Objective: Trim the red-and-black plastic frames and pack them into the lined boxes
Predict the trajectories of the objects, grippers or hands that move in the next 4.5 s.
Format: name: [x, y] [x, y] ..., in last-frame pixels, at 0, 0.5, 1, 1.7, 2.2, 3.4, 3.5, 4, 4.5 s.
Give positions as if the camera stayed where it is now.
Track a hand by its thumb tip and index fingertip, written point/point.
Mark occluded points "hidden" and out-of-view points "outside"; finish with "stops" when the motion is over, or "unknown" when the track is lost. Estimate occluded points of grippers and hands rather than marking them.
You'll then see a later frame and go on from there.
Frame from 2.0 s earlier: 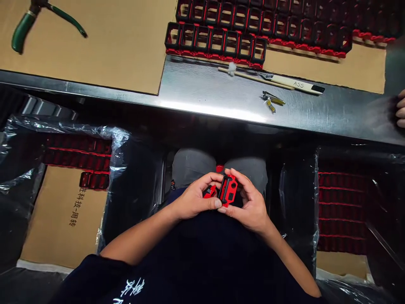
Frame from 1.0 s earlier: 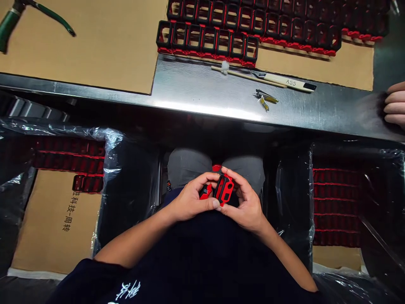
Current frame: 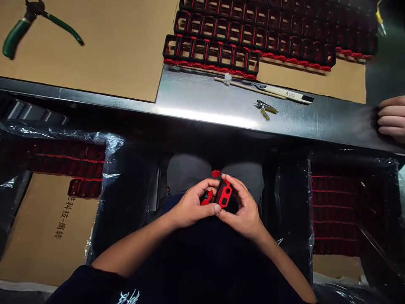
red-and-black plastic frame: [220, 196] [220, 196] [217, 198] [216, 196] [210, 192] [213, 194] stops
left hand: [221, 207]/[221, 187] [223, 210]/[223, 177] [220, 213]/[222, 179] [217, 211]/[224, 177] [214, 206]/[218, 172] [219, 211]/[218, 174] [225, 214]/[218, 174] [218, 204]/[219, 173] [215, 201]/[221, 175]
right hand: [216, 209]/[223, 177] [216, 210]/[224, 174] [214, 215]/[220, 177] [215, 209]/[221, 175] [227, 199]/[220, 188] [221, 199]/[214, 200] [221, 199]/[213, 202] [230, 191]/[223, 191] [221, 204]/[219, 194]

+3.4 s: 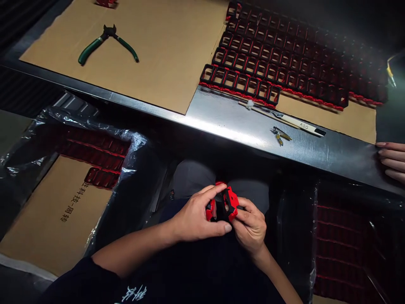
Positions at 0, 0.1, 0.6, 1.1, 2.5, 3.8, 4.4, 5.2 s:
left hand: [225, 223]/[228, 186] [231, 227]/[228, 186] [224, 215]/[231, 185] [222, 213]/[234, 188] [221, 219]/[234, 192] [217, 219]/[242, 196] [216, 208]/[239, 183] [218, 205]/[239, 182]
right hand: [228, 211]/[224, 211] [229, 211]/[223, 213] [238, 205]/[233, 204] [229, 216]/[228, 206] [236, 201]/[223, 218] [217, 215]/[218, 210] [222, 208]/[220, 203] [223, 204]/[222, 207]

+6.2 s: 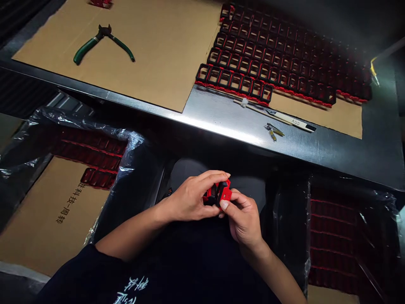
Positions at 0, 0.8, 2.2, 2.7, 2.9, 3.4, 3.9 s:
left hand: [220, 205]/[231, 178] [221, 206]/[231, 180] [220, 209]/[231, 184] [214, 207]/[239, 181] [213, 206]/[237, 179] [213, 201]/[230, 178] [223, 207]/[226, 179]
right hand: [219, 201]/[220, 205] [220, 201]/[220, 207] [225, 190]/[226, 211] [237, 191]/[223, 208] [236, 190]/[223, 207] [212, 201]/[219, 201] [217, 210]/[219, 197]

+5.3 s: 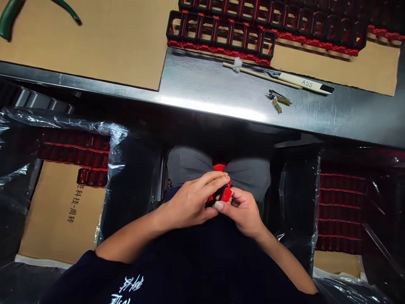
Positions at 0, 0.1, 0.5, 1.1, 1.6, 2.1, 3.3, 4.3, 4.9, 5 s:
right hand: [214, 204]/[219, 205] [215, 201]/[221, 208] [225, 197]/[220, 212] [219, 198]/[212, 207] [219, 198]/[214, 209] [219, 200]/[215, 213] stops

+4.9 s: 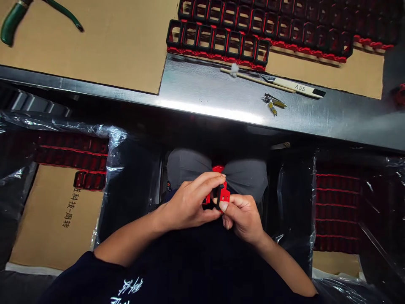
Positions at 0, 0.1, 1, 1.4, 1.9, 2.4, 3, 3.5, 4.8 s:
red-and-black plastic frame: [217, 195] [217, 195] [215, 194] [216, 197] [214, 187] [214, 185] [213, 187] stops
left hand: [220, 205]/[228, 180] [220, 205]/[228, 181] [219, 204]/[227, 178] [215, 206]/[227, 182] [206, 198]/[235, 172] [208, 195]/[226, 167] [213, 200]/[224, 171] [215, 201]/[229, 170] [219, 206]/[224, 172]
right hand: [218, 203]/[213, 214] [218, 203]/[212, 213] [218, 201]/[214, 214] [214, 191]/[219, 213] [229, 181]/[212, 206] [231, 177]/[219, 205] [219, 217]/[222, 204] [214, 207]/[216, 198] [223, 193]/[217, 192]

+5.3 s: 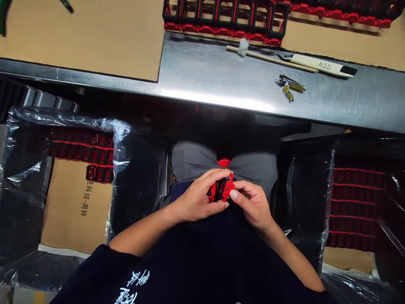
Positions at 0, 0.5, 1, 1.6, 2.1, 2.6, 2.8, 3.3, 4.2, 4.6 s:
red-and-black plastic frame: [221, 188] [221, 187] [223, 188] [222, 188] [222, 187] [222, 186] [222, 186] [220, 185] [232, 133] [236, 142]
left hand: [228, 202]/[233, 175] [226, 201]/[230, 172] [227, 203]/[232, 170] [226, 203]/[233, 171] [228, 205]/[232, 169] [227, 204]/[231, 168] [226, 202]/[232, 170] [227, 197]/[228, 168] [240, 161]/[252, 99] [248, 168]/[251, 115]
right hand: [230, 192]/[226, 190] [230, 190]/[225, 188] [230, 192]/[226, 189] [230, 193]/[226, 190] [231, 193]/[226, 190] [229, 194]/[224, 188] [229, 193]/[223, 190] [230, 190]/[224, 189] [253, 140]/[245, 134] [258, 147]/[246, 143]

